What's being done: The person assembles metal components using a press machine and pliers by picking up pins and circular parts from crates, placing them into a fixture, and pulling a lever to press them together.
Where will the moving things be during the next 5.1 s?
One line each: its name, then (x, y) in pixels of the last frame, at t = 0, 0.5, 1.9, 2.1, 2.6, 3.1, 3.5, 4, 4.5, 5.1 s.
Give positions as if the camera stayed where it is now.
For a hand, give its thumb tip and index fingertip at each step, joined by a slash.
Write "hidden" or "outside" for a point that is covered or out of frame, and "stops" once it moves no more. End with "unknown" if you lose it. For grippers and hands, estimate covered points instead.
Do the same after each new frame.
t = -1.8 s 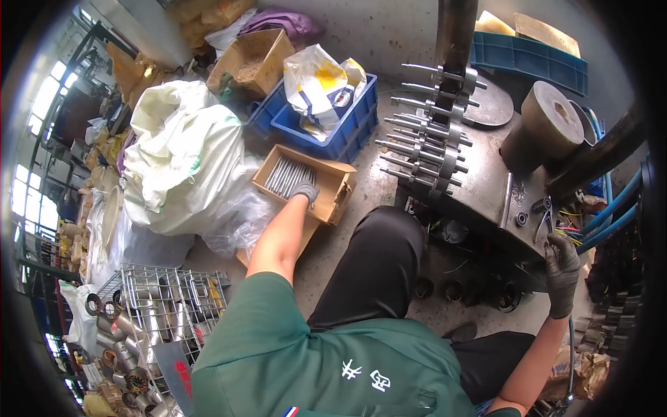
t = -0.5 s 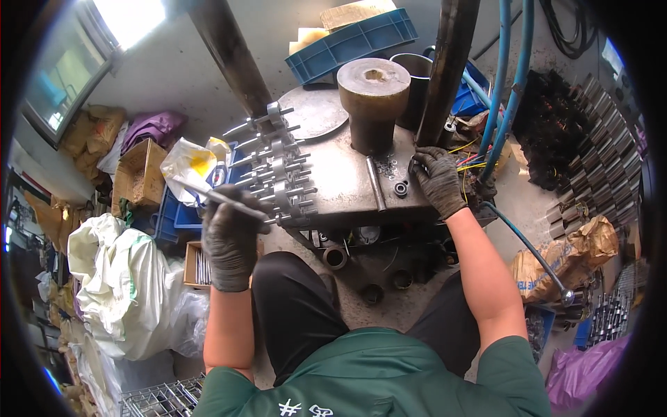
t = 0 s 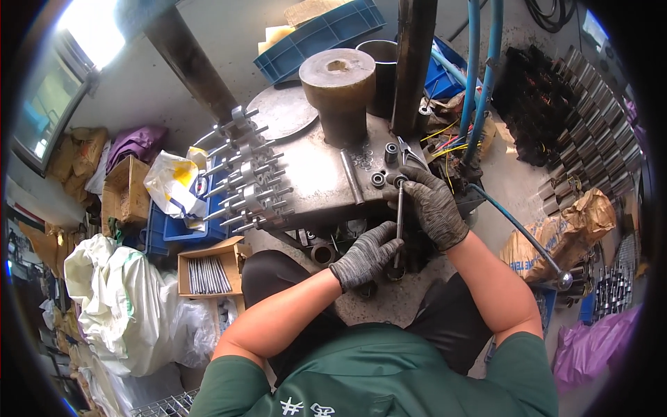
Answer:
thin steel shaft: (400, 221) (413, 213) (425, 241) (421, 238) (422, 219) (536, 302) hidden hidden hidden hidden
left hand: (403, 242)/(403, 233) (409, 239)/(411, 230) (416, 262)/(422, 247) (413, 259)/(417, 247) (398, 246)/(402, 233) (382, 272)/(393, 259) (365, 277)/(372, 263) (350, 273)/(354, 266) (351, 274)/(355, 268) (352, 278)/(355, 269)
right hand: (408, 183)/(400, 170) (420, 186)/(408, 181) (437, 217)/(425, 215) (435, 217)/(420, 210) (422, 214)/(410, 208) (532, 309)/(535, 306) (521, 364)/(527, 361) (510, 355)/(511, 353) (513, 351)/(515, 349) (516, 340)/(516, 340)

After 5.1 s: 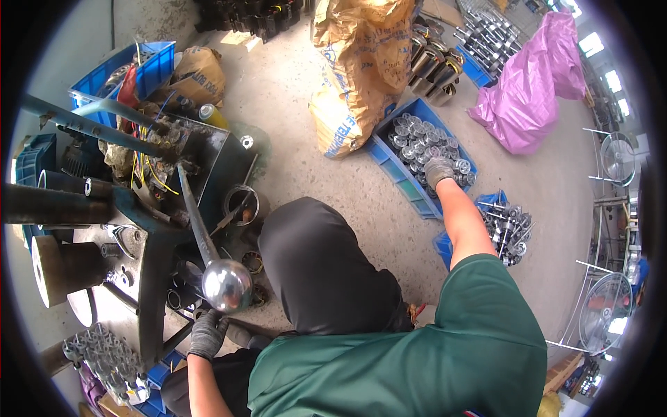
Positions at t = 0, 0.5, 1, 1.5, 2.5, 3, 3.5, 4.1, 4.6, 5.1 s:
thin steel shaft: hidden hidden hidden hidden hidden (180, 325) (195, 304) (182, 291) (170, 287) (162, 279)
small ball bearing: hidden hidden hidden hidden hidden hidden hidden (176, 288) (163, 285) (152, 276)
round perforated metal rotor: hidden hidden hidden (460, 169) (170, 340) (144, 301) (153, 295) (36, 277) (34, 252) (38, 270)
round perforated metal rotor: hidden hidden hidden hidden (155, 399) (157, 321) stops
left hand: (226, 321)/(222, 312) (228, 326)/(223, 315) (230, 326)/(227, 315) (239, 317)/(230, 301) (159, 369)/(170, 338) (174, 306)/(167, 301) (216, 308)/(202, 283) (196, 294)/(200, 289) (183, 290)/(189, 286) (168, 278)/(172, 274)
right hand: (433, 172)/(433, 170) (431, 174)/(435, 171) (434, 177)/(447, 169) (453, 176)/(456, 163) (165, 331)/(173, 342) (138, 289)/(135, 288) (161, 306)/(146, 278) (42, 278)/(29, 244) (39, 261)/(29, 231) (49, 271)/(41, 253)

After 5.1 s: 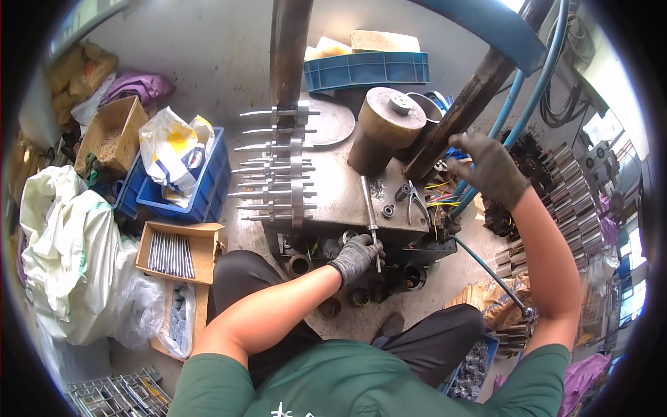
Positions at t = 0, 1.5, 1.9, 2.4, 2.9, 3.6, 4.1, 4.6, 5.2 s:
thin steel shaft: (374, 237) (389, 92) (386, 88) hidden hidden hidden hidden hidden hidden
small ball bearing: (373, 226) hidden hidden (400, 64) (398, 65) (403, 65) stops
steel sleeve tube: (368, 199) (388, 30) (392, 26) (400, 30) (402, 32) (409, 31) (409, 33) stops
blue lever with chrome ball knob: (493, 273) (515, 232) (517, 262) (501, 270) (493, 274) (481, 282) (485, 279) (496, 270) (486, 273)
left hand: (382, 244)/(381, 246) (397, 69)/(400, 60) (392, 70)/(395, 61) (402, 77)/(399, 63) (403, 80)/(398, 78) (407, 78)/(401, 79) (408, 79)/(402, 82) stops
right hand: (452, 162)/(455, 148) (530, 189)/(531, 183) (516, 266)/(524, 249) (493, 304)/(497, 289) (487, 317)/(489, 303) (472, 334)/(478, 332) (482, 331)/(482, 321) (507, 300)/(508, 288) (494, 313)/(495, 303)

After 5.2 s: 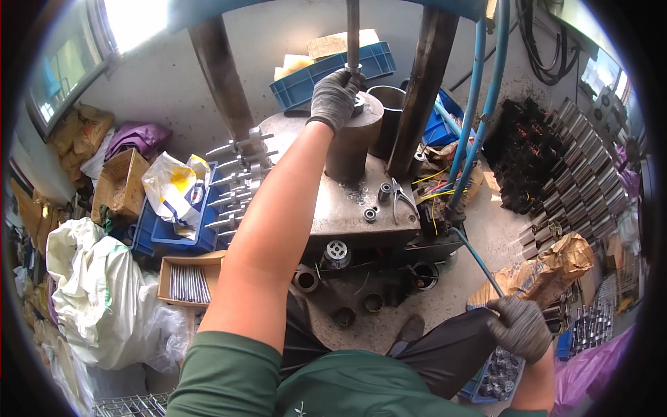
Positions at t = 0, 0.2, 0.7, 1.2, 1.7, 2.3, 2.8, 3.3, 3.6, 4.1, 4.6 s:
small ball bearing: (353, 68) (356, 67) (355, 70) hidden hidden hidden hidden hidden hidden (364, 242) (363, 250)
round perforated metal rotor: (357, 104) (357, 104) (357, 104) (357, 104) (357, 104) (357, 104) (357, 104) (358, 104) (363, 172) (366, 257) (365, 263)
steel sleeve tube: (353, 32) (355, 33) (352, 36) (351, 41) (357, 44) (355, 46) (357, 45) (358, 43) (406, 108) (349, 196) (350, 203)
blue lever with chrome ball knob: (483, 267) (480, 278) (481, 276) (479, 275) (486, 272) (484, 268) (508, 246) (507, 203) (509, 220) (497, 264) (497, 264)
left hand: (362, 74)/(362, 78) (364, 75)/(363, 78) (365, 76)/(360, 79) (360, 73)/(361, 79) (361, 76)/(361, 83) (360, 77)/(359, 82) (358, 71)/(361, 72) (364, 78)/(365, 73) (390, 117)/(390, 97) (355, 219)/(367, 232) (356, 226)/(368, 241)
right hand: (500, 311)/(502, 298) (477, 341)/(483, 336) (483, 336)/(486, 327) (482, 337)/(486, 329) (492, 327)/(492, 315) (494, 323)/(493, 312) (549, 223)/(549, 209) (535, 131)/(534, 121) (545, 167)/(544, 157) (454, 255)/(437, 242) (399, 243)/(398, 233)

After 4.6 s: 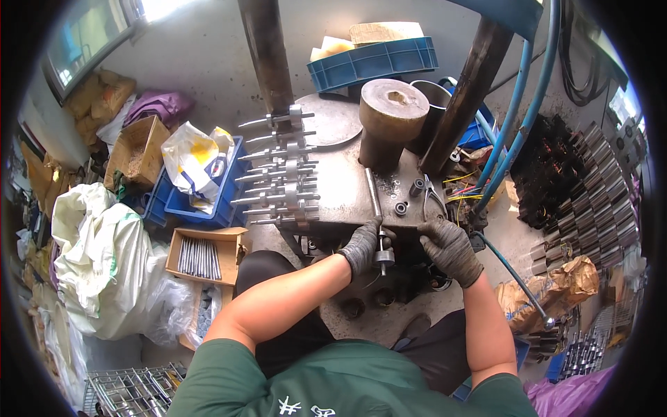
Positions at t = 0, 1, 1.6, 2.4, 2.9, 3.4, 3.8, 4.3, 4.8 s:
thin steel shaft: (382, 252) (241, 138) hidden hidden hidden hidden hidden hidden hidden
round perforated metal rotor: (385, 256) (255, 138) hidden hidden hidden hidden hidden hidden hidden
thin steel shaft: hidden hidden hidden hidden hidden (209, 251) (213, 195) (408, 249) (413, 244)
small ball bearing: hidden hidden (418, 185) (418, 185) (418, 224) (426, 214) (435, 208) (433, 213) (423, 222)
left hand: (379, 219)/(390, 235) (215, 146)/(217, 140) (203, 165)/(208, 158) (205, 260)/(203, 260) (227, 273)/(223, 272) (216, 254)/(215, 258) (240, 223)/(242, 195) (406, 272)/(411, 264) (404, 269)/(409, 263)
right hand: (424, 241)/(423, 231) (391, 218)/(389, 209) (429, 192)/(426, 180) (431, 196)/(432, 185) (430, 230)/(425, 221) (433, 220)/(428, 211) (438, 215)/(433, 200) (435, 219)/(432, 203) (432, 220)/(420, 213)

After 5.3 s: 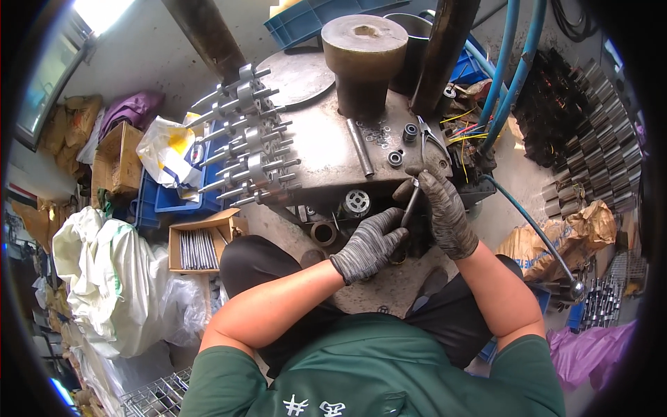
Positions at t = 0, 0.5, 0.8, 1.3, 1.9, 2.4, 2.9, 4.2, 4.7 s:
round perforated metal rotor: (356, 202) (356, 202) (356, 202) (354, 207) (391, 214) (398, 217) (414, 228) (427, 198) (439, 142)
thin steel shaft: (411, 204) (408, 195) (463, 146) (459, 155) (419, 217) (429, 223) hidden (418, 238) (390, 212)
small ball bearing: hidden hidden hidden (469, 145) hidden hidden hidden hidden (388, 210)
thin perforated metal disc: hidden hidden hidden hidden hidden hidden (388, 218) hidden (356, 230)
left hand: (405, 231)/(408, 221) (394, 224)/(394, 206) (379, 225)/(375, 223) (367, 209)/(358, 200) (386, 213)/(391, 201) (395, 234)/(394, 206) (386, 216)/(392, 210) (405, 244)/(412, 229) (401, 232)/(402, 230)
right hand: (422, 177)/(404, 172) (418, 170)/(407, 173) (468, 134)/(461, 126) (473, 139)/(458, 135) (416, 222)/(415, 209) (409, 232)/(410, 200) (406, 255)/(411, 209) (420, 211)/(423, 186) (431, 150)/(444, 125)

